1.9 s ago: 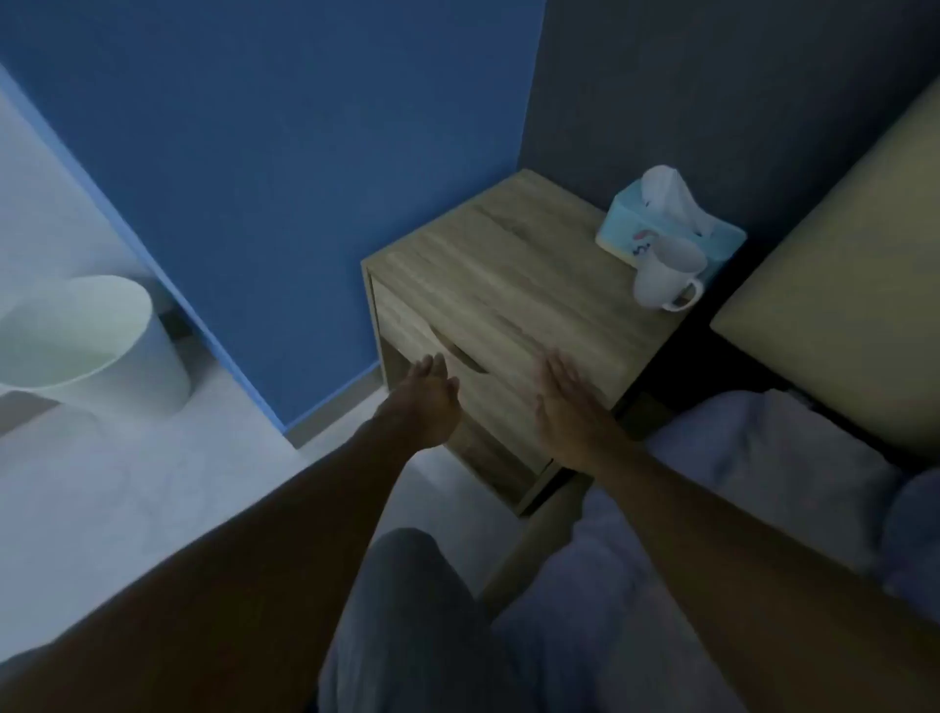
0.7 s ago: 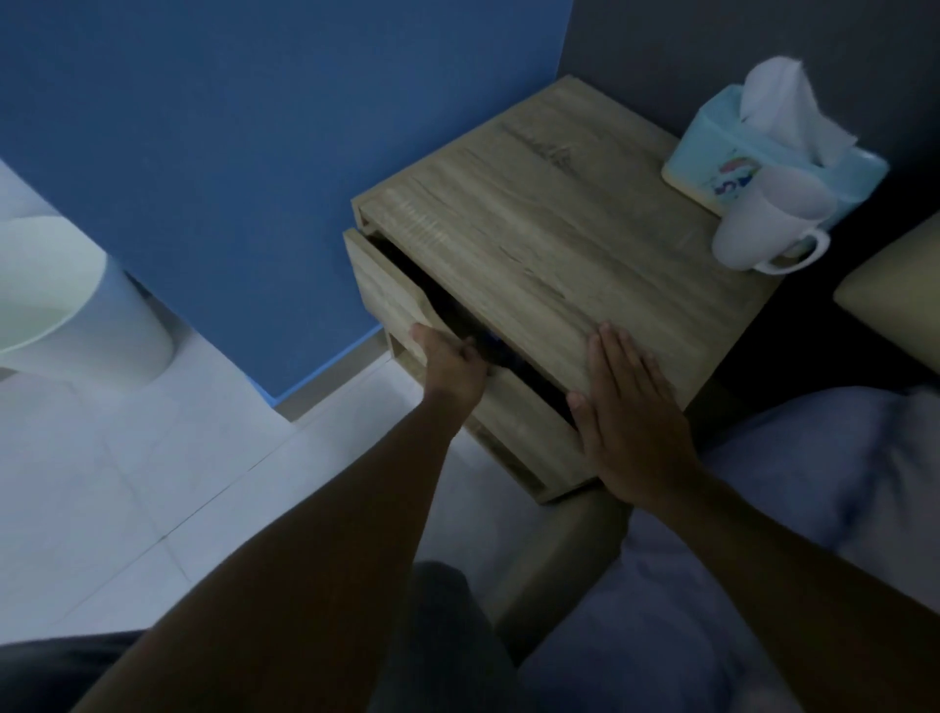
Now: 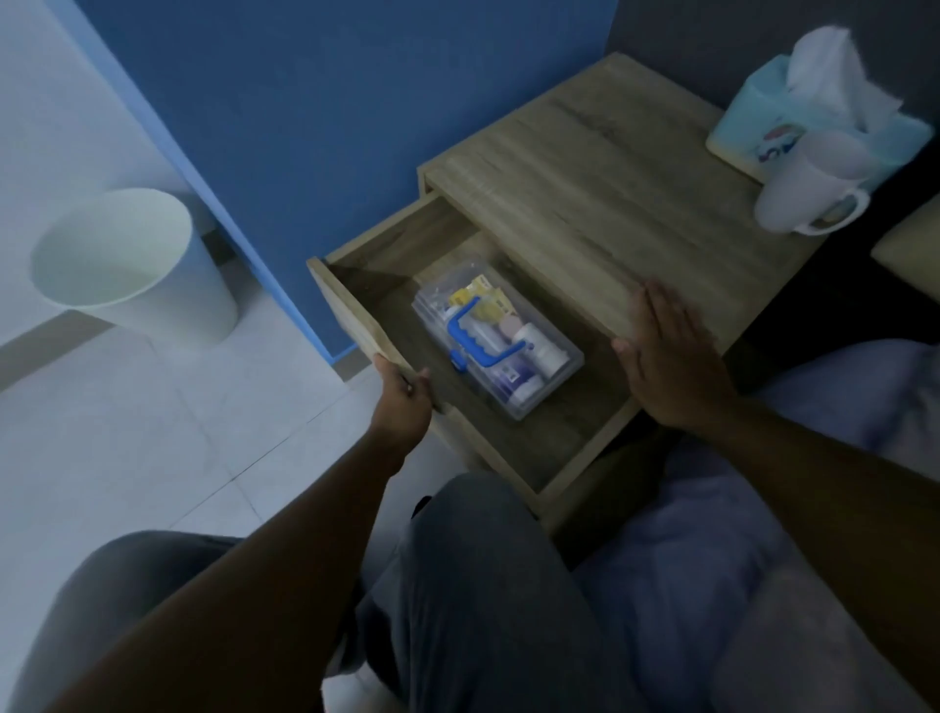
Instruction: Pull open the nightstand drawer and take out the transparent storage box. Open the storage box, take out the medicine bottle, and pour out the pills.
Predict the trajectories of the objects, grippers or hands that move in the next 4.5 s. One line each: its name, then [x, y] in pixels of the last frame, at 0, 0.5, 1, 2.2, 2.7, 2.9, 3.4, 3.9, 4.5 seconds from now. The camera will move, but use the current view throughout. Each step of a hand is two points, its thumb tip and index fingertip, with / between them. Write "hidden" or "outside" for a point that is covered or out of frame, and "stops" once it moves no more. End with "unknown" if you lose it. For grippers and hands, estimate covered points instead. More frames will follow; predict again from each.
wooden drawer: [455, 375] [489, 366] stops
transparent storage box with blue handle: [495, 338] [495, 338] [495, 338] [496, 218] [523, 138] [526, 135] [527, 139] [525, 129] [523, 130]
left hand: [428, 367]/[393, 347] [433, 359]/[359, 304] [453, 307]/[439, 268] [422, 127]/[406, 119] [462, 56]/[452, 76] [465, 59]/[462, 86] [462, 76]/[429, 67] [501, 134]/[495, 161] [488, 179]/[476, 165]
right hand: [621, 339]/[645, 291] [601, 354]/[617, 304] [487, 393]/[546, 325] [505, 298]/[583, 162] [536, 209]/[601, 99] [543, 201]/[603, 91] [532, 185]/[592, 97] [557, 165]/[588, 113] [544, 191]/[587, 114]

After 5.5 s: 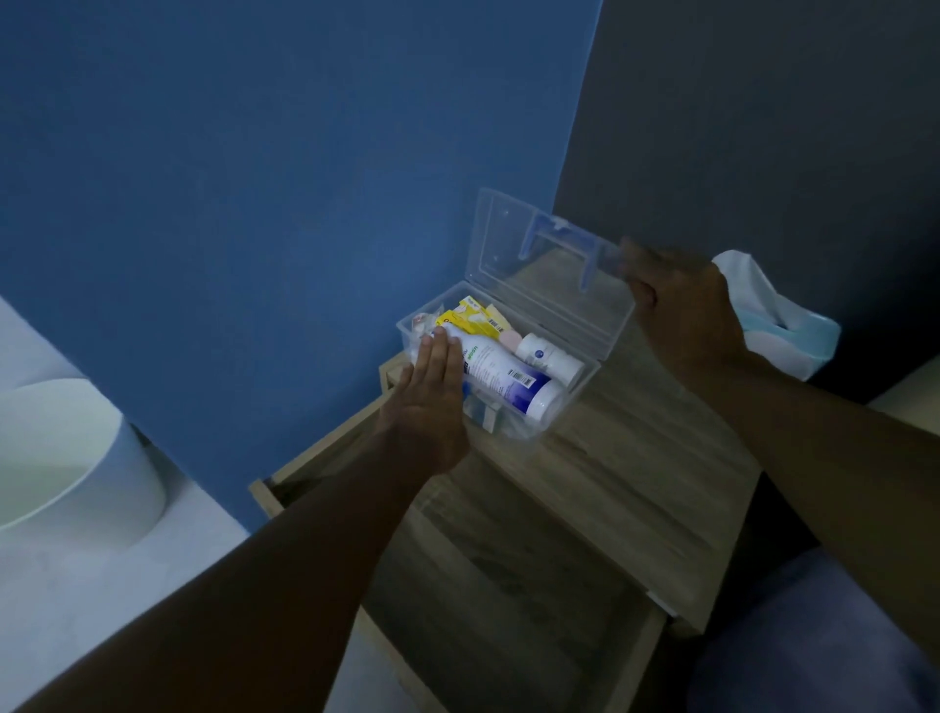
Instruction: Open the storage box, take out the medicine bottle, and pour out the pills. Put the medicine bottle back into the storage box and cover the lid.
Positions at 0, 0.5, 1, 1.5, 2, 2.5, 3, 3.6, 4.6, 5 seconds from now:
small clear medicine bottle: hidden hidden hidden hidden [560, 348] [634, 387] [649, 400] [637, 411] [618, 467] [612, 480]
pink bottle cap: [510, 340] [510, 340] [510, 340] [506, 335] [562, 340] [644, 378] [667, 388] [655, 400] [672, 512] [655, 509]
left hand: [459, 421]/[452, 331] [448, 430]/[454, 336] [451, 427]/[453, 335] [455, 425]/[452, 335] [488, 377]/[500, 336] [612, 378]/[649, 393] [627, 374]/[656, 386] [616, 405]/[633, 409] [641, 484]/[622, 453] [623, 483]/[608, 448]
right hand: [634, 262]/[635, 250] [619, 302]/[663, 258] [506, 335]/[503, 324] [499, 337]/[497, 321] [562, 352]/[558, 327] [651, 387]/[647, 374] [674, 401]/[642, 354] [646, 419]/[662, 407] [673, 525]/[677, 507] [653, 526]/[672, 484]

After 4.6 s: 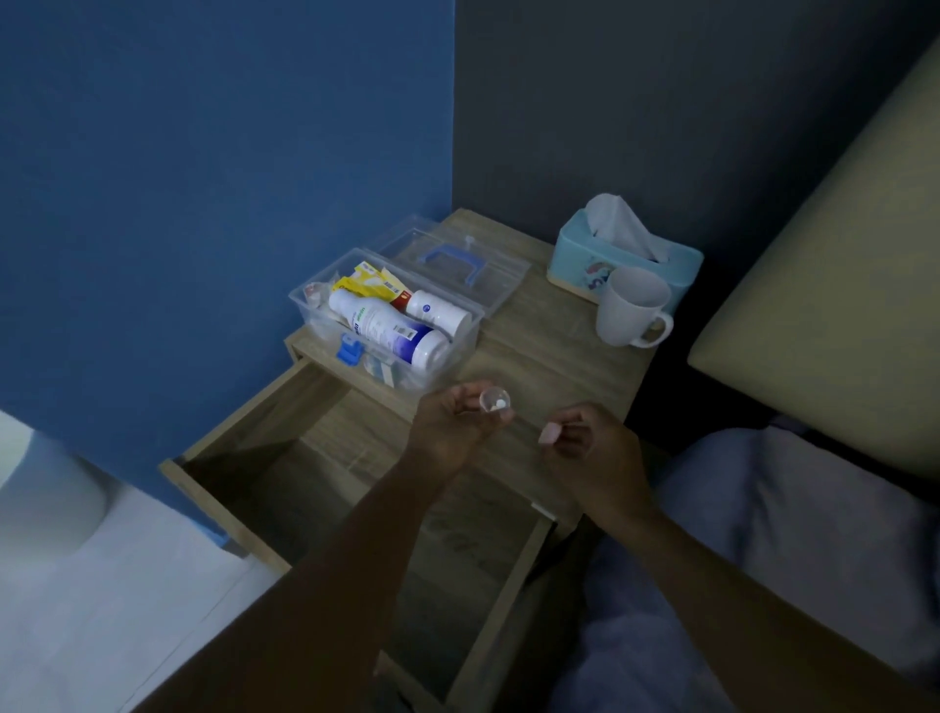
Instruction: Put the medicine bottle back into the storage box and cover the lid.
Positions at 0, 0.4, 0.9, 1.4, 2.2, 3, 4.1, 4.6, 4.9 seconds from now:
white mug: [632, 307] [632, 307] [632, 307] [632, 307] [628, 303] [580, 335] [551, 357] [525, 358] [525, 358]
left hand: [512, 411]/[499, 387] [507, 414]/[498, 387] [512, 435]/[490, 381] [504, 454]/[481, 396] [502, 452]/[479, 401] [503, 453]/[477, 401] [473, 462]/[473, 414] [341, 387]/[315, 311] unknown
right hand: [550, 444]/[551, 428] [535, 448]/[552, 410] [537, 446]/[556, 412] [600, 378]/[617, 343] [599, 301]/[661, 285] [554, 350]/[596, 307] [523, 367]/[567, 308] [457, 294]/[489, 289] unknown

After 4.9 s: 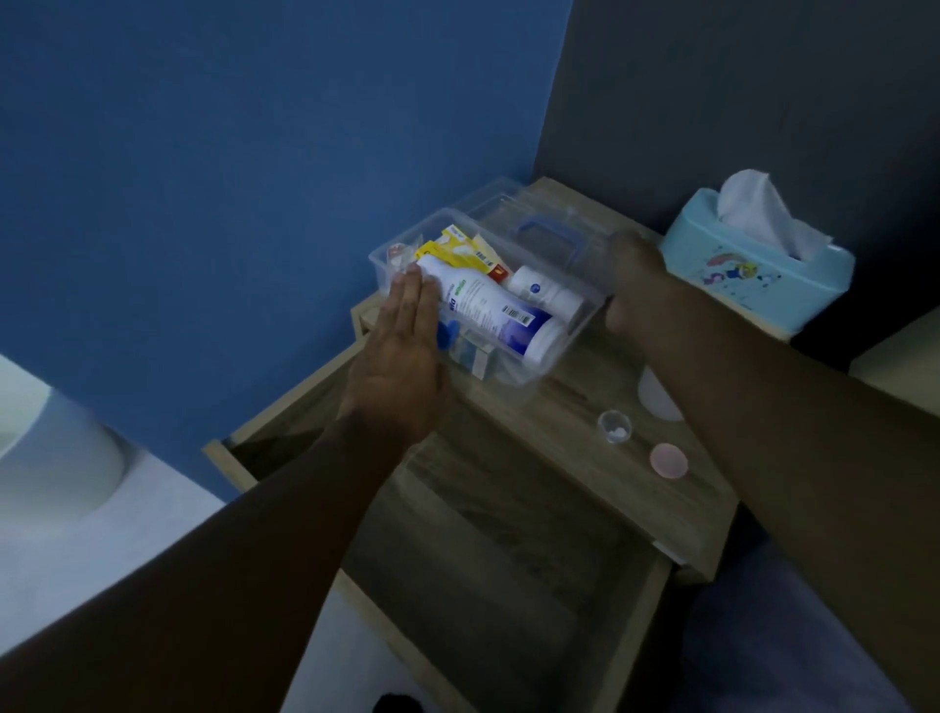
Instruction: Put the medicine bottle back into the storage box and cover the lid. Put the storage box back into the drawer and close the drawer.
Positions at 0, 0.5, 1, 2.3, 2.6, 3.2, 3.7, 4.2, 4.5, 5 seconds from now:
transparent storage box with blue handle: [485, 293] [490, 292] [475, 285] [490, 281] [491, 283] [495, 285] [481, 298] [444, 422] [437, 494] [462, 517]

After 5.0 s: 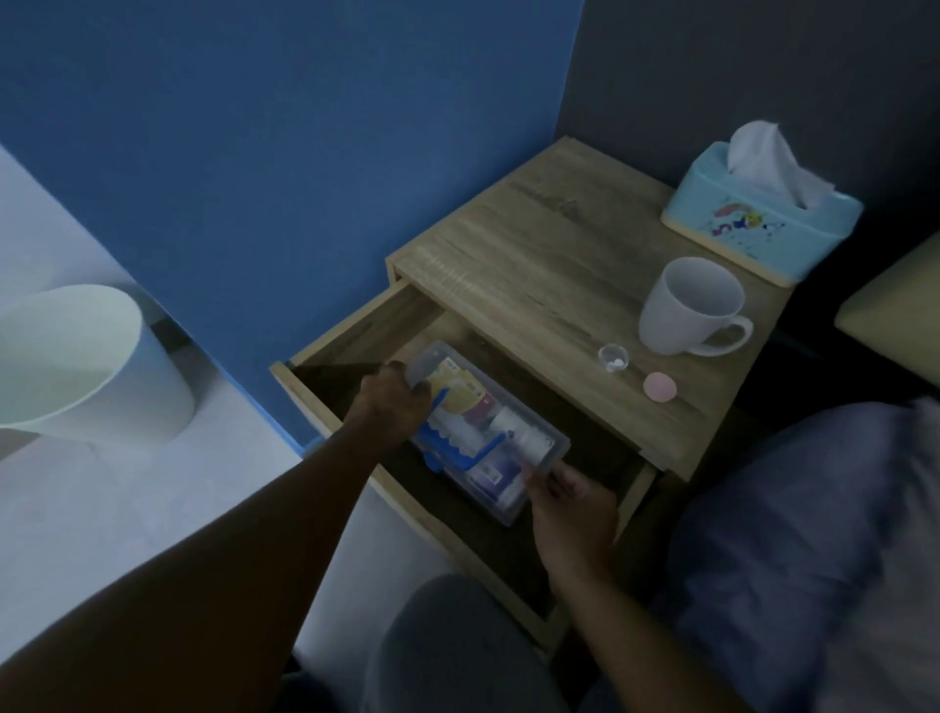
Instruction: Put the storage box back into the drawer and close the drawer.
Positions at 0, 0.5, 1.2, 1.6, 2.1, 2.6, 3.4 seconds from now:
wooden drawer: [463, 470] [463, 470] [463, 470] [463, 470] [443, 451] [470, 427] [487, 377]
left hand: [425, 381]/[414, 372] [430, 396]/[421, 358] [431, 461]/[427, 397] [406, 488]/[401, 478] [400, 480]/[375, 445] [457, 427]/[417, 399] [517, 360]/[474, 349]
right hand: [524, 471]/[527, 463] [518, 478]/[545, 437] [603, 484]/[608, 433] [629, 491]/[622, 428] [625, 496]/[616, 424] [612, 469]/[615, 419] [614, 455]/[613, 422]

